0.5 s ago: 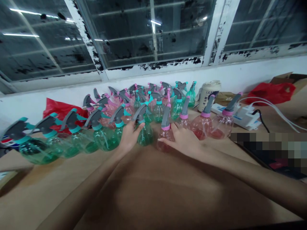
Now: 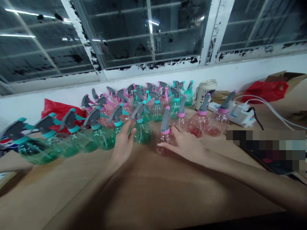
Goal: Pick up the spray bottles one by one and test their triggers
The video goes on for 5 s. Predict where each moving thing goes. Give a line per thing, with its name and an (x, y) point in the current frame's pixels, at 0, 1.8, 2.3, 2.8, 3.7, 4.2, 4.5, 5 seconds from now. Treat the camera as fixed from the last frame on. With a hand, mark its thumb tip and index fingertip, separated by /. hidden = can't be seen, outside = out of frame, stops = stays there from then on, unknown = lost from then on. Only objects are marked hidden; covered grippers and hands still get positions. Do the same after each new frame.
pink spray bottle with grey trigger head: (165, 137) (161, 147) (162, 149) (162, 147) stops
left hand: (136, 129)/(136, 120) (165, 138)/(166, 138) (165, 140)/(165, 142) (167, 138)/(168, 137) (169, 139)/(170, 127) (167, 139)/(167, 136) (165, 140)/(167, 137) (167, 141)/(170, 137)
right hand: (161, 143)/(169, 131) (179, 155)/(175, 150) (179, 155)/(174, 149) (179, 158)/(174, 147) (181, 161)/(175, 148) stops

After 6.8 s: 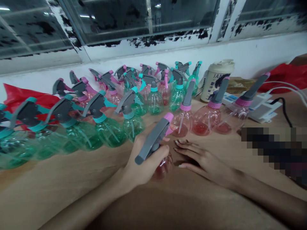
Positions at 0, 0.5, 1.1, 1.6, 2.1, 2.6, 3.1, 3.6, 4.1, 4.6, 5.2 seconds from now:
pink spray bottle with grey trigger head: (161, 157) (160, 157) (161, 157) (161, 158) (161, 158) (160, 156) (158, 157) (160, 133) (157, 124) (156, 119) (158, 118)
left hand: (165, 145)/(170, 139) (167, 143)/(166, 145) (167, 145)/(170, 139) (167, 146)/(170, 140) (164, 143)/(166, 139) (171, 140)/(163, 120) (171, 152)/(152, 121) (132, 182)/(133, 169) (143, 166)/(145, 159) (144, 151)/(145, 142) (163, 156)/(163, 145)
right hand: (183, 166)/(175, 150) (183, 166)/(175, 150) (182, 166)/(175, 150) (182, 166)/(175, 150) (183, 166)/(175, 151) (180, 171)/(175, 150) (153, 177)/(159, 149) (156, 149)/(163, 126) (154, 137)/(163, 119) (152, 131)/(164, 115) (197, 121)/(197, 119)

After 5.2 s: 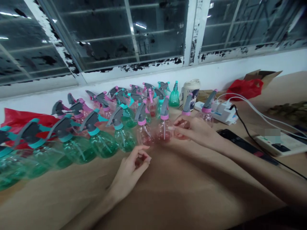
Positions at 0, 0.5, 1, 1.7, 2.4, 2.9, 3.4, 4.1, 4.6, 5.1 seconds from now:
pink spray bottle with grey trigger head: (165, 124) (164, 124) (168, 130) (164, 162) (159, 166) (158, 156) (158, 155) stops
left hand: (148, 159)/(149, 150) (153, 166)/(154, 156) (149, 157)/(148, 150) (174, 146)/(168, 130) (162, 151)/(168, 141) (162, 145)/(170, 132) (162, 145)/(172, 136) stops
right hand: (172, 128)/(174, 127) (160, 127)/(166, 116) (163, 137)/(170, 125) (160, 187)/(163, 153) (175, 168)/(170, 153) (174, 156)/(168, 151) (173, 157)/(170, 149) (175, 156)/(169, 153) (175, 157)/(169, 152) (175, 159)/(169, 156)

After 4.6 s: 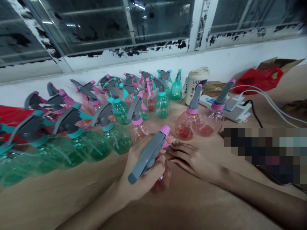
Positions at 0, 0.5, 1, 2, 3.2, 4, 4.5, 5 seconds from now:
left hand: (160, 156)/(173, 143) (160, 157)/(173, 144) (161, 157)/(173, 148) (162, 153)/(163, 155) (160, 152)/(169, 144) (159, 153)/(166, 147) (159, 152)/(162, 153) (159, 151)/(161, 153)

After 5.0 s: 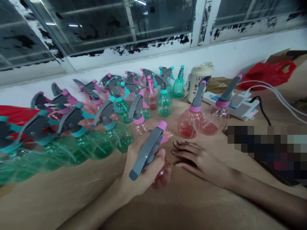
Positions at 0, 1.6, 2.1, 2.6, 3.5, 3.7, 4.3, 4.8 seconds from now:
pink spray bottle with grey trigger head: (158, 165) (158, 166) (157, 167) (157, 165) (171, 154) (173, 148) (168, 124) (166, 120)
left hand: (160, 150)/(162, 152) (160, 151)/(169, 143) (161, 151)/(164, 149) (161, 147)/(167, 140) (179, 135)/(176, 121) (180, 139)/(171, 117) (146, 179)/(150, 180) (152, 184)/(159, 187)
right hand: (180, 166)/(173, 155) (181, 166)/(173, 156) (181, 166)/(173, 157) (181, 166)/(173, 156) (162, 180)/(166, 145) (165, 167)/(170, 141) (163, 135)/(171, 114) (166, 136)/(177, 116)

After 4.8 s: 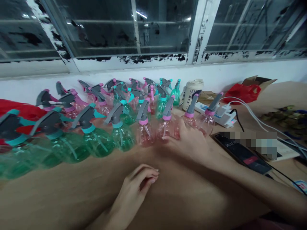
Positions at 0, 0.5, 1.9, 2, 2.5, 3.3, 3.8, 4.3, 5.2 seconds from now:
pink spray bottle with grey trigger head: (189, 120) (186, 122) (178, 198) (178, 198) (172, 180) (173, 167) (168, 168) stops
left hand: (153, 176)/(159, 179) (155, 182)/(161, 181) (186, 180)/(181, 154) (182, 178)/(179, 152) (173, 160)/(177, 145) (173, 155)/(184, 140) (172, 155)/(180, 143) (172, 154)/(183, 139) (171, 154)/(180, 143)
right hand: (166, 136)/(175, 120) (190, 126)/(195, 112) (193, 226)/(179, 168) (201, 188)/(192, 156) (203, 126)/(210, 112) (214, 140)/(226, 120) (180, 158)/(181, 154) (180, 159)/(179, 153) (181, 157)/(178, 155)

